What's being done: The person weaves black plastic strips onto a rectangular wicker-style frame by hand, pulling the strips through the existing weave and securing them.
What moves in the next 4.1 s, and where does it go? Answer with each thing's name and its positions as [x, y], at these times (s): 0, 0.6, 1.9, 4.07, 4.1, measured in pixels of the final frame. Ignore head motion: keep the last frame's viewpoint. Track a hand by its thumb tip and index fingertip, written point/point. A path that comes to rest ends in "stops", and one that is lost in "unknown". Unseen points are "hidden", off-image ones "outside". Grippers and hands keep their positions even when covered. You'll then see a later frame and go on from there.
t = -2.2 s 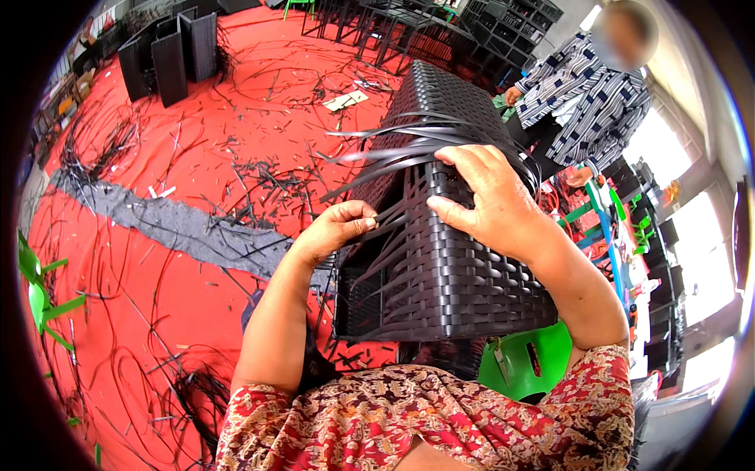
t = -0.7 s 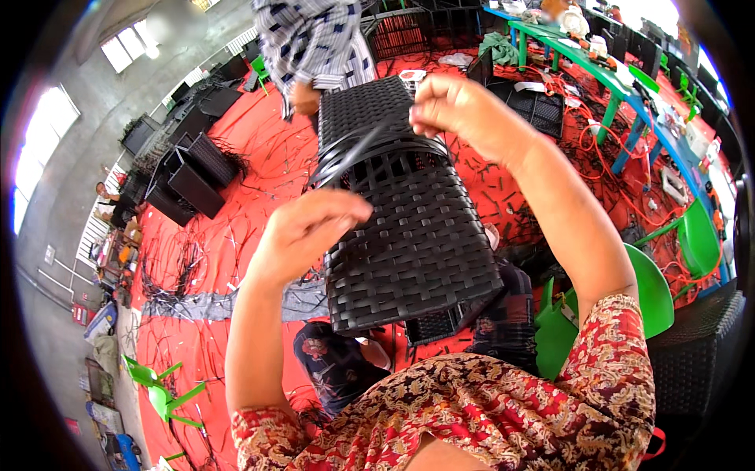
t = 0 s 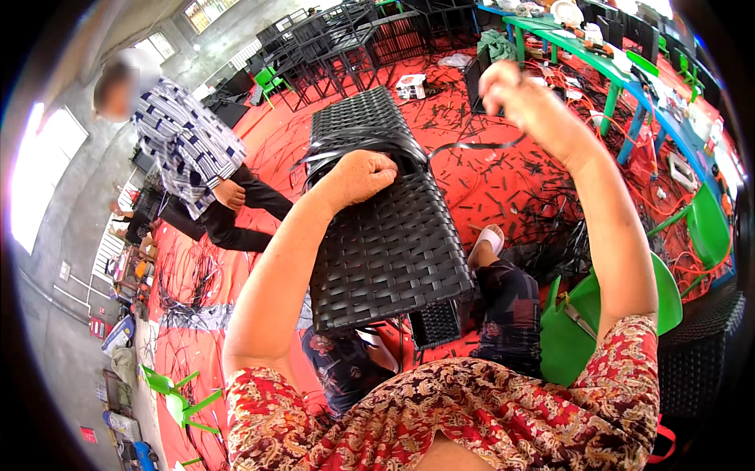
black woven rectangular frame: [380, 212] [384, 215] [387, 214] [395, 214] [395, 214]
long black plastic strip: [470, 146] [451, 151] [426, 165] [371, 164] [371, 165]
left hand: [391, 178]/[392, 176] [405, 175]/[409, 176] [411, 170]/[410, 170] [364, 181]/[370, 168] [364, 182]/[370, 168]
right hand: [495, 90]/[488, 94] [490, 134]/[493, 127] [442, 163]/[453, 163] [378, 153]/[376, 142] [379, 154]/[376, 143]

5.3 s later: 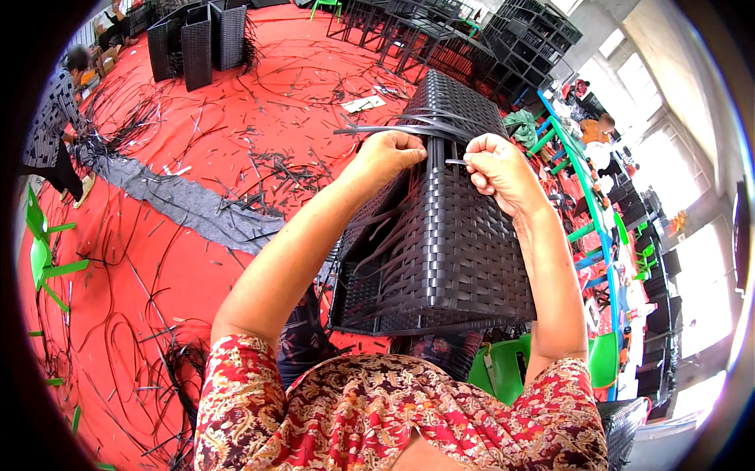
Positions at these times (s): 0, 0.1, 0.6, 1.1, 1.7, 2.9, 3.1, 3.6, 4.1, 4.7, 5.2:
black woven rectangular frame: [436, 212] [436, 212] [429, 212] [426, 214] [419, 219] [416, 222] [406, 225] [414, 221] [423, 226] [472, 219] [440, 225]
long black plastic strip: [454, 162] [452, 164] [440, 156] [441, 152] [441, 151] [445, 174] [433, 169] [425, 175] [434, 186] hidden hidden
left hand: [423, 154]/[422, 153] [423, 153]/[422, 154] [429, 152]/[421, 148] [432, 154]/[422, 157] [435, 142]/[434, 136] [433, 169]/[435, 168] [419, 172]/[420, 172] [412, 173]/[422, 162] [421, 192]/[420, 190] [322, 219]/[321, 212] [438, 193]/[434, 172]
right hand: [467, 154]/[469, 152] [463, 156]/[465, 154] [444, 160]/[450, 156] [452, 157]/[447, 148] [441, 161]/[443, 156] [443, 158]/[459, 149] [444, 148]/[446, 136] [434, 167]/[436, 162] [464, 155]/[463, 147] [518, 214]/[515, 205] [479, 213]/[480, 191]

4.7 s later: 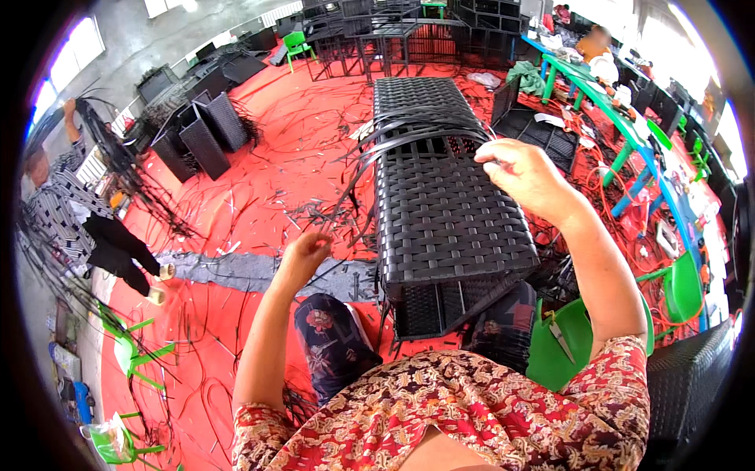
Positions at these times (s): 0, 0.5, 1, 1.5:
black woven rectangular frame: [442, 194] [414, 214] [423, 216] [450, 186]
left hand: [329, 250]/[329, 243] [401, 185]/[392, 168] [397, 189]/[390, 176] [420, 187]/[417, 170]
right hand: [487, 167]/[482, 160] [450, 185]/[441, 163] [488, 165]/[480, 148] [657, 223]/[652, 206]

